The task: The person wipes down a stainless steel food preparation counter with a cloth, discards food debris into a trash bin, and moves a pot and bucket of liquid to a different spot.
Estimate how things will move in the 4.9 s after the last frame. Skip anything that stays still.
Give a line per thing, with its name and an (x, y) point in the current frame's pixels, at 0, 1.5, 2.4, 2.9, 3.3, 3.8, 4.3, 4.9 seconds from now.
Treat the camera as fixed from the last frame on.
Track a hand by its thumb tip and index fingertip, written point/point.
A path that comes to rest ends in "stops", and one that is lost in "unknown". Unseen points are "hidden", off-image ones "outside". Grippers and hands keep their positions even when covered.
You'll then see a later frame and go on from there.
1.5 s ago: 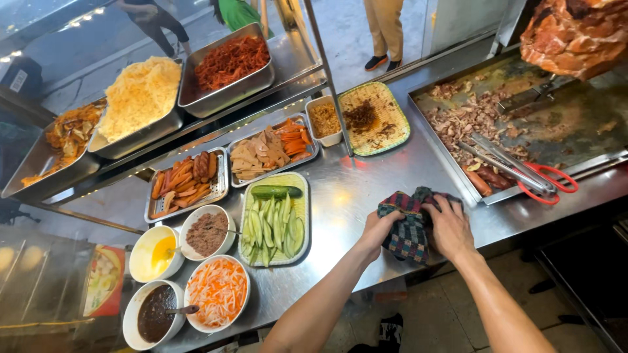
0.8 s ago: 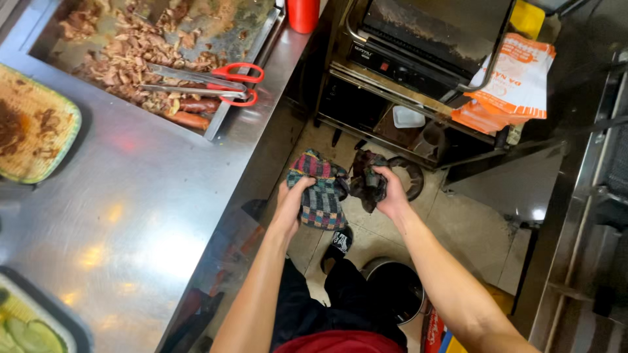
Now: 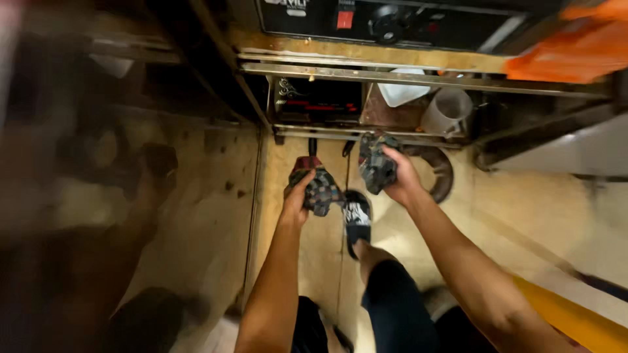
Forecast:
red and multicolour checkered cloth: (316, 186) hidden (289, 64) (297, 162) (298, 210) (292, 328) outside outside
dark green-grey checkered cloth: (377, 162) hidden hidden hidden (429, 198) (510, 295) outside outside
aluminium steamer pot: hidden (320, 62) (338, 80) (350, 156) (357, 213) (405, 322) outside outside
aluminium pot lid: hidden hidden (352, 62) (359, 134) (367, 196) (415, 324) outside outside
left hand: (314, 171)/(315, 170) (270, 34)/(271, 24) (291, 64)/(290, 59) (294, 173)/(295, 164) (296, 221)/(296, 219) outside/(292, 338) outside outside
right hand: (387, 146)/(370, 147) outside outside (422, 118)/(405, 112) (426, 189)/(413, 184) (511, 289)/(495, 281) outside outside

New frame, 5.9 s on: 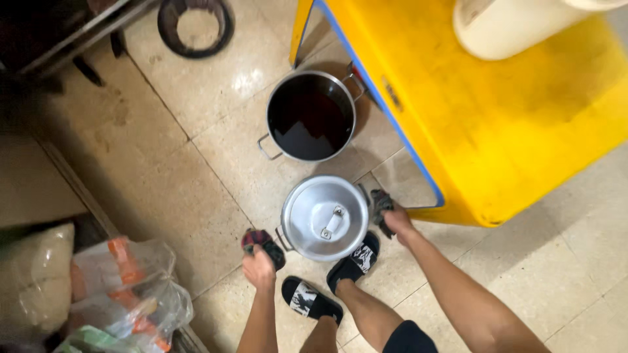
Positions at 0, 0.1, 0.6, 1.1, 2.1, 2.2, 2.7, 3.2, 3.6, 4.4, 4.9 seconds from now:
red and multicolour checkered cloth: (263, 247) (267, 242) (487, 177) (624, 89) (601, 75) stops
dark green-grey checkered cloth: (382, 210) (377, 212) (552, 212) outside outside outside (600, 88) (572, 89) (605, 119) stops
cream plastic bucket: (525, 22) (525, 22) (525, 22) (525, 22) (525, 22) (525, 22) (525, 22) outside outside outside outside
yellow plastic table: (481, 103) (481, 103) (481, 103) (481, 103) (481, 103) (481, 103) (481, 103) (481, 103) (439, 81) (460, 83) (470, 90)
left hand: (257, 246)/(256, 251) (261, 244)/(260, 251) (562, 222)/(522, 213) outside outside outside (598, 98)/(543, 119) (593, 100)/(530, 85) (525, 162)/(507, 188) (546, 173)/(517, 186) (550, 185)/(522, 197)
right hand: (382, 212)/(378, 203) (382, 219)/(382, 205) (577, 233)/(572, 179) outside unknown

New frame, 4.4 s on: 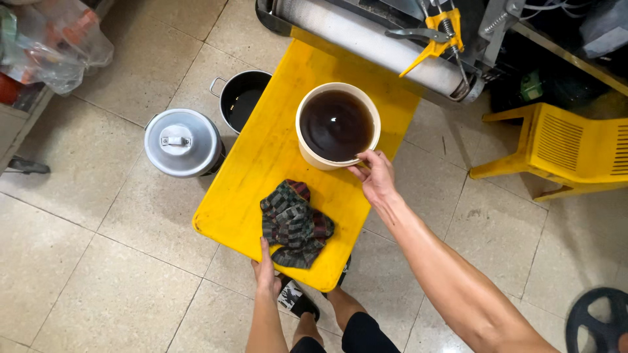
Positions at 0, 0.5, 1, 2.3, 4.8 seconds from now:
red and multicolour checkered cloth: (318, 222) (318, 222) (318, 222) (464, 184) hidden
dark green-grey checkered cloth: (289, 224) (289, 224) (289, 224) (459, 206) hidden
cream plastic bucket: (338, 126) (335, 123) (346, 114) (331, 103) (331, 103)
yellow plastic table: (306, 165) (307, 175) (310, 178) (280, 140) (280, 140)
left hand: (263, 240)/(259, 245) (262, 255)/(257, 259) (264, 261)/(258, 268) (450, 197)/(439, 177) outside
right hand: (363, 153)/(366, 154) (361, 151)/(363, 152) (371, 141)/(373, 140) (465, 205)/(447, 180) outside

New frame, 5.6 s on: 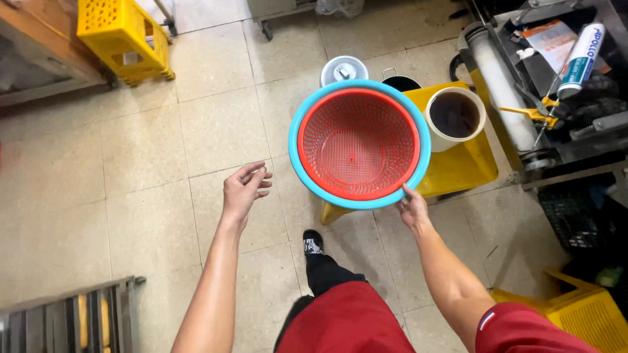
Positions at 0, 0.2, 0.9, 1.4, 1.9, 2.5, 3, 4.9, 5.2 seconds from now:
aluminium pot lid: (344, 73) (344, 73) (344, 73) (344, 73) (345, 76) (345, 82) (379, 36) hidden hidden
blue basin with red colander: (359, 144) (362, 151) (361, 161) stops
left hand: (262, 171)/(264, 165) (251, 125)/(255, 123) outside outside outside outside outside outside outside
right hand: (405, 182)/(403, 180) (410, 179)/(407, 183) (330, 6)/(327, 15) (347, 36)/(347, 43) (349, 62)/(341, 68) (346, 68)/(341, 79) (384, 19)/(391, 30) unknown

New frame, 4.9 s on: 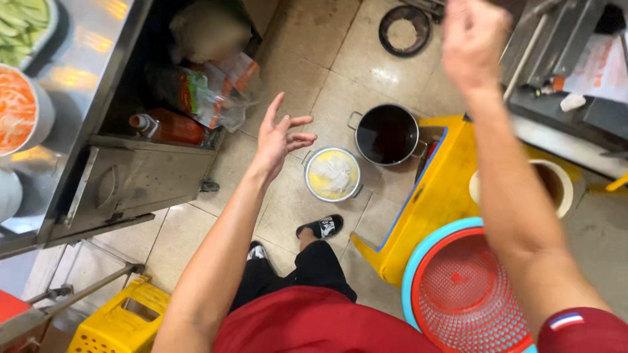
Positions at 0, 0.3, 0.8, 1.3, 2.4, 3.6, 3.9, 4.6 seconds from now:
white mesh cloth holding yellow rice: (333, 175) (333, 175) (333, 175) (330, 161) (330, 174) (325, 172) (325, 172) (331, 174)
left hand: (286, 112)/(279, 94) (248, 92)/(280, 80) (273, 39)/(283, 29) (311, 153)/(308, 158) (317, 178)/(312, 173) (297, 169)/(293, 153) (298, 180)/(294, 176) (316, 180)/(314, 176)

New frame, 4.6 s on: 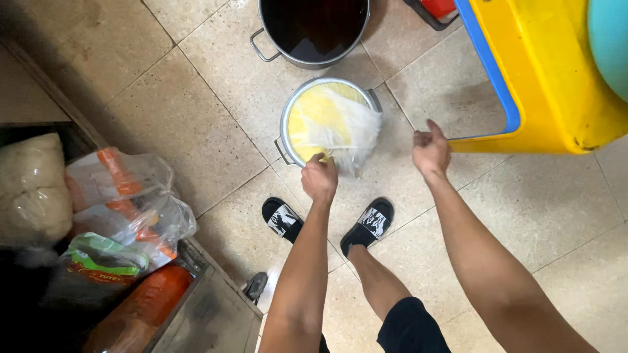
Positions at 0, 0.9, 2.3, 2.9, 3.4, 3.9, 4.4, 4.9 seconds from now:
white mesh cloth holding yellow rice: (336, 128) (328, 132) (329, 129) (326, 129) (327, 120) (326, 118) (318, 104) (310, 105)
left hand: (331, 157)/(322, 155) (279, 185)/(276, 196) (296, 161)/(274, 155) (285, 158)/(282, 160) (310, 140)/(314, 153) (325, 150)/(319, 154) (350, 167)/(331, 145) (295, 146)/(296, 146)
right hand: (419, 133)/(434, 117) (372, 138)/(389, 102) (370, 137)/(388, 105) (335, 170)/(348, 166) (303, 180)/(304, 172) (345, 149)/(318, 169) (318, 119)/(318, 133) (308, 123)/(331, 134)

